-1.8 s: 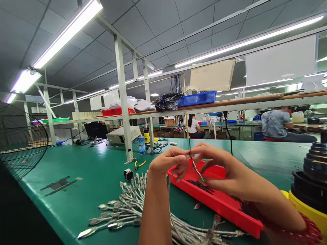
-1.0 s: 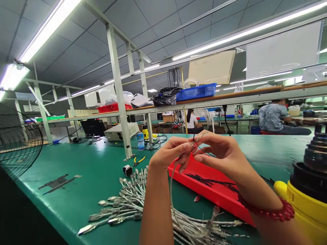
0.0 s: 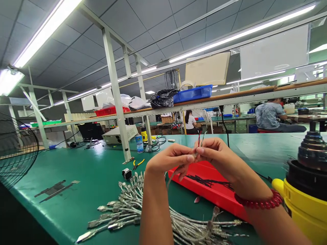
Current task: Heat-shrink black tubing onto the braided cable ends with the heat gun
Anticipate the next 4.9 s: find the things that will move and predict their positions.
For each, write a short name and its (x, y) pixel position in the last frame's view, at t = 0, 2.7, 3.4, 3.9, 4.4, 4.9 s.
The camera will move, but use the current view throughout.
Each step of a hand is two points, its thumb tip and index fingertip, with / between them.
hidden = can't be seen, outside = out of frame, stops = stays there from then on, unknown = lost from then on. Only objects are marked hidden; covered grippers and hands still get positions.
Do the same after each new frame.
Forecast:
silver braided cable: hidden hidden (174, 187) (161, 171) (184, 172) (184, 184)
left hand: (196, 157)/(190, 166) (199, 150)/(205, 140) (198, 158)/(203, 154) (164, 127)/(169, 139) (193, 124)/(191, 141) (206, 140)/(196, 154)
right hand: (194, 150)/(196, 156) (211, 207)/(219, 214) (188, 184)/(191, 189) (220, 148)/(209, 146) unknown

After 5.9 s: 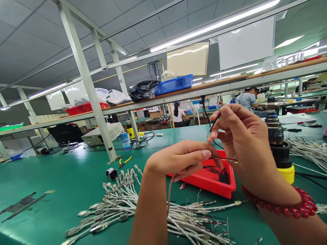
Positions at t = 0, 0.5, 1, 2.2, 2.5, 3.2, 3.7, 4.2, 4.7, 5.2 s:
silver braided cable: (170, 187) (168, 188) (166, 187) (167, 189) (166, 191) (171, 183) (171, 179) (172, 174) (175, 170) (177, 165)
black heat-shrink tubing piece: (215, 122) (211, 123) (209, 125) (213, 123) (212, 125) (205, 129) (203, 128) (201, 123) (198, 126) hidden
left hand: (213, 152)/(220, 170) (211, 153)/(225, 171) (207, 156)/(229, 166) (204, 157)/(229, 164) (204, 156)/(228, 162) (200, 148)/(199, 169) (198, 141)/(192, 154) (198, 135)/(199, 141) (195, 129)/(204, 140) (196, 125)/(200, 141)
right hand: (220, 106)/(220, 116) (217, 108)/(216, 117) (213, 110)/(211, 118) (218, 107)/(215, 118) (217, 108)/(216, 119) (204, 123)/(204, 117) (203, 124)/(204, 125) (199, 125)/(201, 126) (199, 123)/(203, 127) (199, 131)/(195, 120)

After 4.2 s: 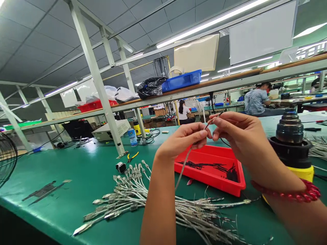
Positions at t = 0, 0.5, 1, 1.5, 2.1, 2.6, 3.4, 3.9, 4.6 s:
silver braided cable: (183, 168) (187, 164) (188, 160) (195, 142) (199, 139) stops
black heat-shrink tubing piece: (213, 118) (210, 121) hidden hidden hidden hidden hidden (213, 125) (214, 125)
left hand: (210, 131)/(210, 137) (206, 125)/(216, 136) (208, 121)/(211, 137) (210, 124)/(208, 136) (211, 132)/(207, 142) (209, 131)/(207, 143) (208, 132)/(205, 144) stops
right hand: (212, 120)/(213, 122) (212, 119)/(215, 123) (211, 126)/(207, 116) (218, 118)/(217, 104) (212, 118)/(210, 123) stops

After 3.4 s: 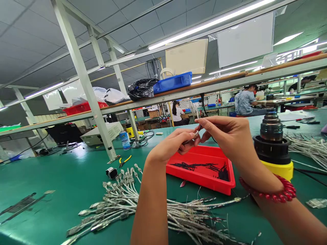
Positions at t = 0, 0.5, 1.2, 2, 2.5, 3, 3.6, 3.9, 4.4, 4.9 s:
silver braided cable: (186, 143) (186, 143) (187, 143) (186, 144) (186, 143) (185, 143) (182, 140) (175, 156) (190, 131) (186, 167)
black heat-shrink tubing piece: hidden (201, 127) (201, 127) (201, 127) (201, 126) (201, 125) (202, 118) (208, 122) (209, 111) (213, 96)
left hand: (197, 134)/(194, 146) (197, 136)/(193, 147) (197, 135)/(193, 147) (197, 135)/(194, 148) (195, 135)/(194, 148) (195, 134)/(193, 148) (190, 132)/(184, 142) (192, 134)/(182, 144) (194, 122)/(188, 133) (201, 120)/(190, 99)
right hand: (198, 121)/(196, 126) (201, 118)/(196, 124) (201, 117)/(197, 125) (202, 116)/(197, 123) (202, 117)/(196, 121) (202, 117)/(196, 120) (202, 122)/(200, 116) (212, 123)/(194, 120) (193, 126)/(191, 125) (200, 117)/(197, 120)

